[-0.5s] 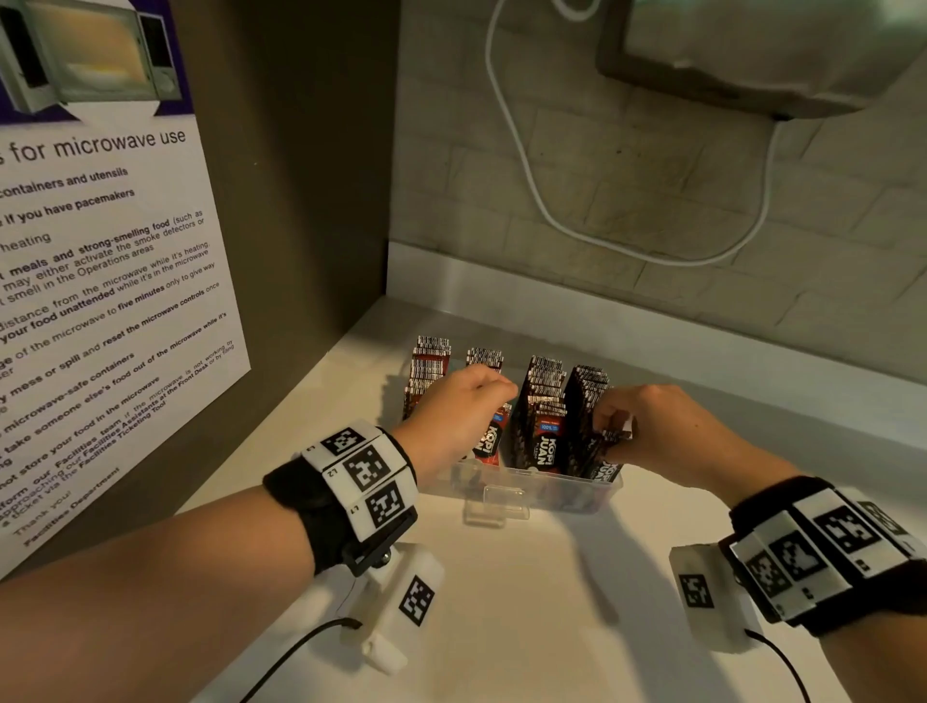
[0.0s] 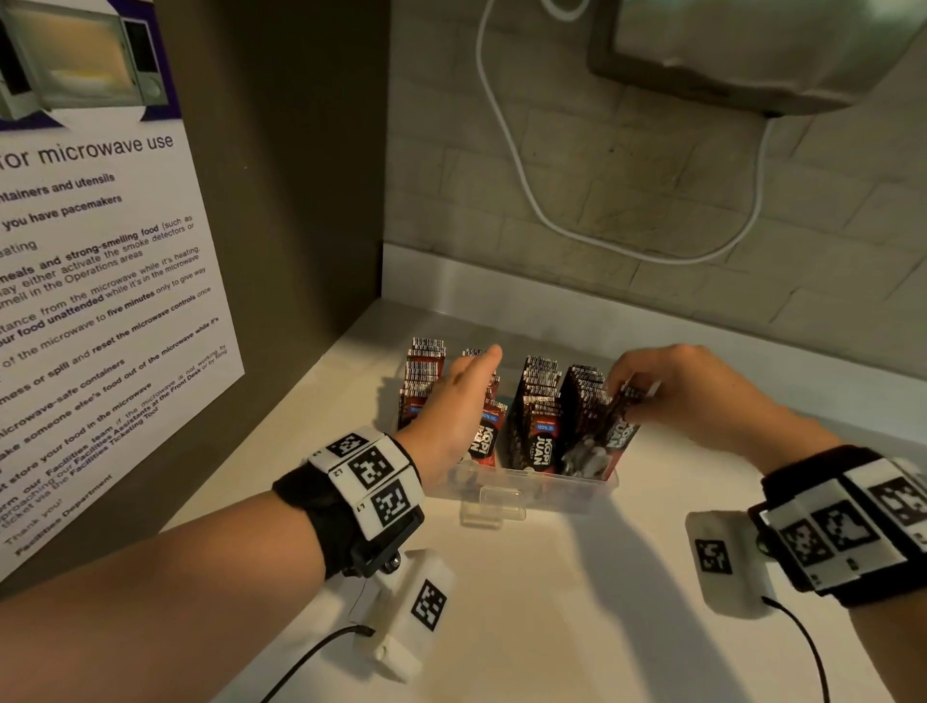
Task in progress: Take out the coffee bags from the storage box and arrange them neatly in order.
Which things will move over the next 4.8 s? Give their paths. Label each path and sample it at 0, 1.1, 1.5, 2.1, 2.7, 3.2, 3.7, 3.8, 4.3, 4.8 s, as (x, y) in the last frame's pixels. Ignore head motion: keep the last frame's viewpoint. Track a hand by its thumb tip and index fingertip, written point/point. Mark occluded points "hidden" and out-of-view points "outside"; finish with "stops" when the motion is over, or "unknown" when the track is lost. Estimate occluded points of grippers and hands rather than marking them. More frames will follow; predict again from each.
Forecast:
row of red and black coffee sachets: (484, 413) (479, 394) (479, 403) (480, 404) (479, 403) (479, 403) (484, 395) stops
left hand: (504, 336)/(506, 362) (474, 329)/(487, 383) (468, 325)/(476, 370) (482, 316)/(483, 366) (468, 318)/(479, 365) (474, 332)/(466, 373) (474, 324)/(477, 375) (478, 328)/(478, 379) (484, 330)/(476, 354) (486, 324)/(482, 357)
right hand: (629, 421)/(610, 401) (484, 418)/(461, 381) (498, 417)/(485, 369) (506, 415)/(508, 415) (528, 367)/(509, 352) (494, 423)/(506, 376) (471, 431)/(482, 409) (472, 425)/(484, 401) (462, 424)/(506, 353) (457, 428)/(502, 351)

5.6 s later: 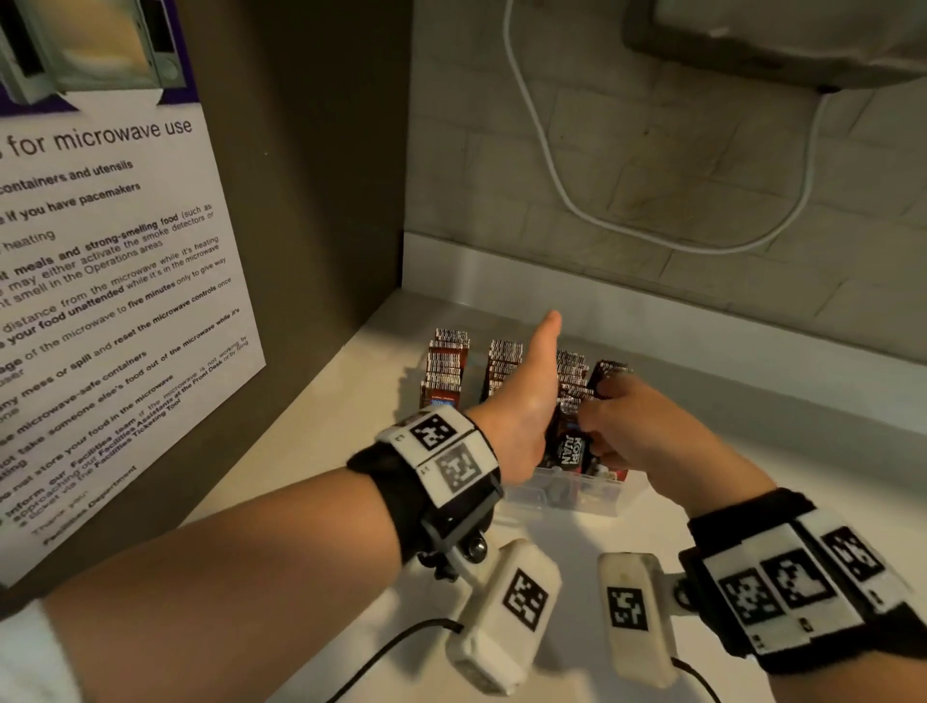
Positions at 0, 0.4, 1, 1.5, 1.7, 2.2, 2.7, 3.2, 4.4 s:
row of red and black coffee sachets: (445, 370) (445, 370) (445, 370) (445, 370) (445, 370) (445, 370) (441, 389) (441, 393) (443, 361)
row of red and black coffee sachets: (571, 413) (572, 405) (575, 404) (577, 402) (570, 389) (570, 389) (570, 389) (570, 389) (563, 411)
left hand: (565, 316)/(567, 366) (572, 326)/(576, 377) (572, 329)/(561, 369) (578, 322)/(556, 356) (571, 283)/(558, 319) (406, 308)/(423, 338) (432, 320)/(465, 361) (449, 333)/(465, 354) (481, 446)/(498, 430)
right hand: (580, 422)/(584, 413) (572, 430)/(579, 413) (558, 429)/(579, 362) (555, 426)/(584, 357) (585, 394)/(596, 339) (428, 337)/(457, 347) (414, 332)/(454, 351) (433, 324)/(448, 350) (549, 430)/(542, 416)

